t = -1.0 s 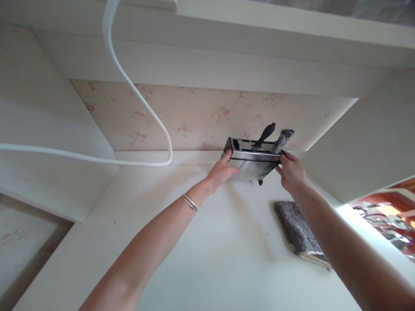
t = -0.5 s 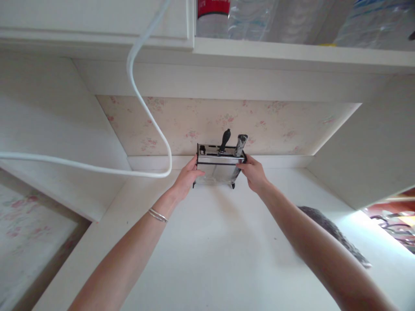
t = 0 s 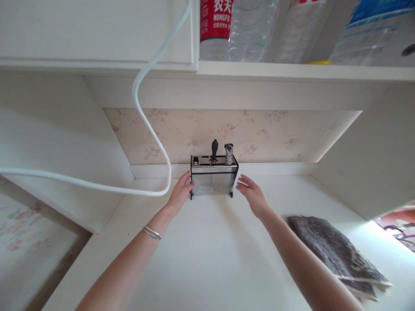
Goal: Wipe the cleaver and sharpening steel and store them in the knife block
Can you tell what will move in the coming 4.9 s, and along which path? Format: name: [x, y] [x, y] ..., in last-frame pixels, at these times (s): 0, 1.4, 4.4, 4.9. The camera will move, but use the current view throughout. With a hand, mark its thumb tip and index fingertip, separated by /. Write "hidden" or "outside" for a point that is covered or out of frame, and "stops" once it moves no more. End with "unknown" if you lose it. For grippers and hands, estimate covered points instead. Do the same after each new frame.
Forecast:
black-handled sharpening steel: [214, 152] [214, 123] [106, 280] [106, 280]
cleaver with worn handle: [229, 154] [229, 154] [235, 143] [184, 218]
left hand: [194, 183]/[192, 170] [221, 106]/[219, 102] outside/[100, 304] outside/[103, 303]
right hand: [238, 186]/[238, 175] [245, 249]/[239, 250] [229, 149]/[234, 140] [202, 298]/[185, 232]

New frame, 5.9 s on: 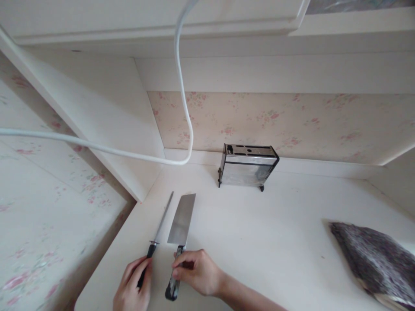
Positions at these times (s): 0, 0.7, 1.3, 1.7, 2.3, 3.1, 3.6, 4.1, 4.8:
steel knife block with black frame: [247, 167] [247, 167] [247, 167] [247, 167] [247, 167] [245, 164] [208, 152] [196, 157] [198, 158]
left hand: [148, 268]/[150, 260] [149, 268]/[150, 259] [149, 268]/[151, 259] [150, 267]/[150, 258] [208, 264]/[213, 263] [235, 154]/[235, 153] [193, 148]/[193, 139] [181, 156]/[181, 148] [214, 251]/[204, 264]
right hand: [171, 276]/[170, 270] [176, 275]/[170, 271] [177, 275]/[171, 272] [188, 270]/[181, 266] [261, 261]/[255, 263] [272, 155]/[266, 158] unknown

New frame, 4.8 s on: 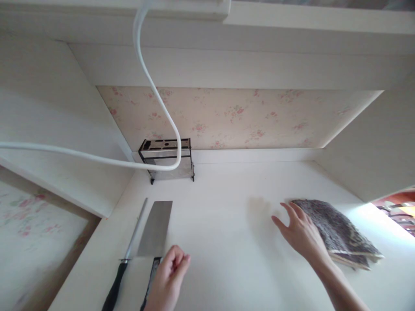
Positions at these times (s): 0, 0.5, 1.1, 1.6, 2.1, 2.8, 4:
gray-brown patterned towel: [337, 232] [298, 227] [200, 237] [198, 233] [196, 234] [196, 232] [191, 238]
left hand: [188, 256]/[179, 272] [223, 292]/[211, 299] [218, 301]/[203, 310] [216, 269]/[217, 276] [196, 258]/[203, 245] [182, 259]/[195, 234] [196, 253]/[195, 261]
right hand: [276, 215]/[283, 203] [285, 225]/[284, 216] [190, 269]/[184, 240] [223, 241]/[223, 230] [227, 253]/[215, 228] [223, 261]/[215, 233] [210, 254]/[211, 233]

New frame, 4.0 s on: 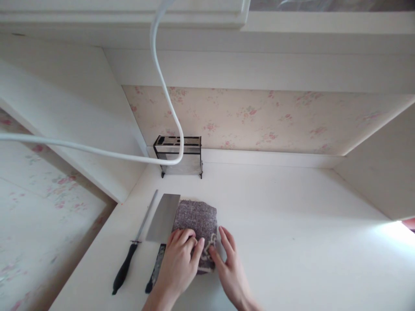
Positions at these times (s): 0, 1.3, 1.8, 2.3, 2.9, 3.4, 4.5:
left hand: [200, 244]/[198, 251] [202, 224]/[194, 209] unknown
right hand: [213, 247]/[215, 228] [227, 247]/[223, 245] [220, 248]/[224, 263] [220, 245]/[221, 258] stops

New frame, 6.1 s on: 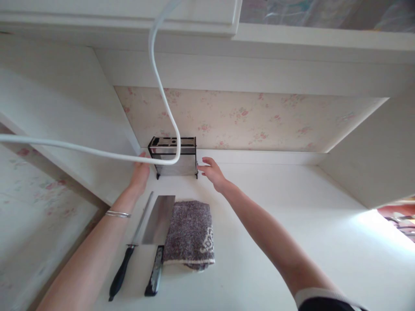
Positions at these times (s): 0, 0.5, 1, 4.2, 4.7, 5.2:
steel knife block with black frame: [174, 156] [180, 156] [222, 157] [235, 156] stops
cleaver with worn handle: [158, 231] [158, 231] [158, 231] [219, 215] hidden hidden
gray-brown patterned towel: [190, 234] [190, 234] [190, 234] [232, 234] [263, 208] [268, 225]
right hand: [197, 166]/[201, 160] [189, 157]/[194, 147] [239, 166]/[241, 151] [233, 246]/[226, 231] [264, 206]/[262, 198] [285, 233]/[274, 228]

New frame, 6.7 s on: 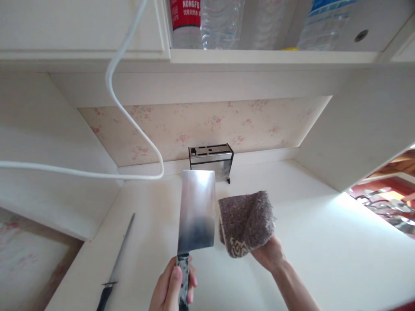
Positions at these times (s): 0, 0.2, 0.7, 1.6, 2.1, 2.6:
cleaver with worn handle: [196, 220] [209, 221] [218, 230] [199, 219] [206, 205] [192, 235]
gray-brown patterned towel: [246, 223] [224, 240] [236, 231] [226, 231] [214, 223] [213, 209]
left hand: [179, 264]/[192, 263] [199, 258]/[206, 272] [206, 262]/[207, 277] [195, 261]/[192, 258] [195, 263]/[206, 249] [177, 289]/[191, 266]
right hand: [260, 225]/[250, 223] [224, 259]/[216, 239] [230, 226]/[229, 218] [241, 238]/[232, 234] [204, 229]/[204, 219] [205, 203]/[205, 201]

